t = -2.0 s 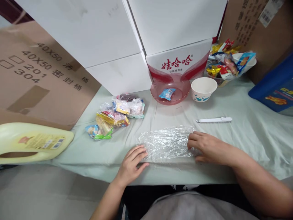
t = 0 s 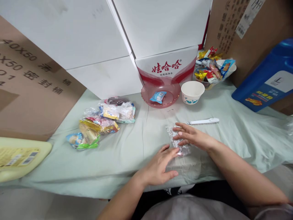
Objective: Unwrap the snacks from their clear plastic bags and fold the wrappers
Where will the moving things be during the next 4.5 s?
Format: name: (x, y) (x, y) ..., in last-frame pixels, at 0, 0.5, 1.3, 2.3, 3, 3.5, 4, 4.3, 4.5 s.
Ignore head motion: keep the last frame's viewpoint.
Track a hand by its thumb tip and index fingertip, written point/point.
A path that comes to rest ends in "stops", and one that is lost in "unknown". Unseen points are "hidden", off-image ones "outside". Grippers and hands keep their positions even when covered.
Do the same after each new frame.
clear plastic wrap sheet: (178, 141) (177, 140) (177, 147) (177, 146) (186, 76) hidden hidden hidden hidden
clear plastic wrap sheet: (126, 112) (126, 112) (126, 112) (126, 112) (126, 112) (126, 112) (128, 111) (135, 109) (169, 130)
mint green snack packet: (127, 113) (127, 113) (127, 113) (127, 113) (127, 113) (127, 113) (128, 112) (136, 109) (170, 131)
left hand: (179, 174)/(179, 147) (168, 147)/(174, 143) (169, 151)/(177, 143) (175, 153)/(175, 152) (182, 87)/(181, 87) (175, 115)/(177, 109) (124, 116)/(129, 107) (130, 117)/(133, 106) (160, 136)/(167, 127)
right hand: (177, 131)/(174, 122) (176, 134)/(173, 122) (179, 152)/(175, 155) (179, 138)/(176, 139) (177, 136)/(177, 138) (192, 126)/(191, 124) (199, 126)/(197, 122) (200, 124)/(197, 124) (200, 123)/(197, 124)

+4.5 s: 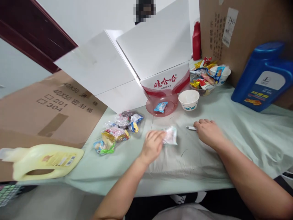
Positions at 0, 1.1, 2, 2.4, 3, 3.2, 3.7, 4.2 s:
clear plastic wrap sheet: (169, 136) (168, 140) (166, 139) (170, 149) (170, 148) (170, 147) (170, 148) (165, 143)
mint green snack packet: (169, 136) (172, 142) (167, 142) (168, 141) (148, 121) (155, 103) (169, 106) (169, 106)
left hand: (161, 140)/(166, 133) (153, 136)/(153, 137) (155, 152)/(156, 150) (166, 151)/(168, 142) (143, 119)/(145, 117) (152, 101)/(152, 100) (166, 125)/(166, 126) (153, 170)/(155, 171)
right hand: (199, 128)/(197, 128) (178, 138)/(174, 132) (178, 151)/(175, 143) (183, 147)/(180, 137) (184, 149)/(181, 131) (183, 149)/(181, 131) (183, 148)/(180, 132) (184, 157)/(176, 139)

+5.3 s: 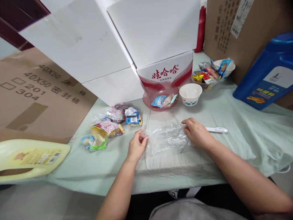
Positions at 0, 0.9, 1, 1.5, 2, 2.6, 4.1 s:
left hand: (146, 137)/(144, 131) (143, 138)/(143, 135) (143, 138)/(146, 136) (145, 139)/(149, 137) (141, 136)/(140, 133) (149, 140)/(149, 135) (141, 151)/(143, 151)
right hand: (186, 128)/(181, 123) (188, 128)/(181, 123) (187, 129)/(181, 125) (182, 126)/(180, 125) (182, 134)/(179, 127) (181, 134)/(178, 127) (189, 144)/(187, 146)

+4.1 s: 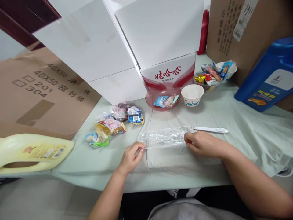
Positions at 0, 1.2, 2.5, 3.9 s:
clear plastic wrap sheet: (165, 138) (169, 138) (177, 141) (176, 133)
left hand: (142, 149)/(145, 149) (165, 142)/(167, 135) (174, 157)/(175, 148) (171, 138)/(175, 136)
right hand: (190, 143)/(188, 145) (186, 134)/(188, 134) (177, 132)/(174, 124) (180, 145)/(174, 141)

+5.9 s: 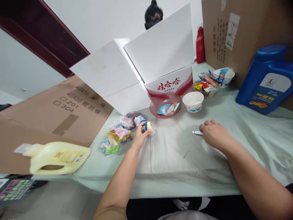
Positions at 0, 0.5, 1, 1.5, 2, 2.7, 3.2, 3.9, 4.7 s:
clear plastic wrap sheet: (147, 127) (172, 136) (170, 137) (166, 139) (166, 141) (171, 130) (170, 133) (172, 150) (174, 150)
yellow and blue snack packet: (147, 127) (171, 136) (170, 138) (169, 141) (171, 142) (175, 131) (174, 135) (176, 141) (178, 141)
left hand: (150, 129)/(148, 123) (168, 139)/(168, 129) (171, 142)/(170, 141) (159, 139)/(155, 131) (159, 137)/(157, 135) (166, 139)/(163, 126) (163, 142)/(166, 143) (167, 162)/(167, 163) (176, 151)/(179, 133)
right hand: (206, 132)/(203, 133) (187, 140)/(182, 138) (182, 141)/(177, 137) (177, 142)/(176, 143) (176, 142)/(172, 139) (184, 132)/(182, 123) (183, 136)/(179, 137) (194, 165)/(191, 157) (187, 148)/(185, 129)

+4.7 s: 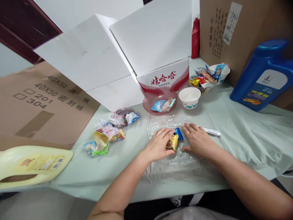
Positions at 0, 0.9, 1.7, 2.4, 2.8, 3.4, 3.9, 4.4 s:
clear plastic wrap sheet: (170, 150) (168, 149) (169, 147) (167, 148) (165, 148) (165, 148) (165, 143) (166, 142)
yellow and blue snack packet: (174, 139) (171, 140) (159, 106) (156, 107) stops
left hand: (173, 150)/(176, 131) (165, 147)/(173, 132) (162, 106)/(162, 103) (148, 156)/(149, 151) (141, 173)/(143, 173) (138, 154)/(138, 153) (144, 143)/(140, 138) (146, 145)/(141, 139)
right hand: (183, 146)/(181, 127) (182, 149)/(183, 129) (182, 148)/(182, 129) (178, 154)/(176, 133) (180, 149)/(179, 132) (190, 154)/(190, 161) (184, 131)/(185, 131) (183, 133)/(183, 128)

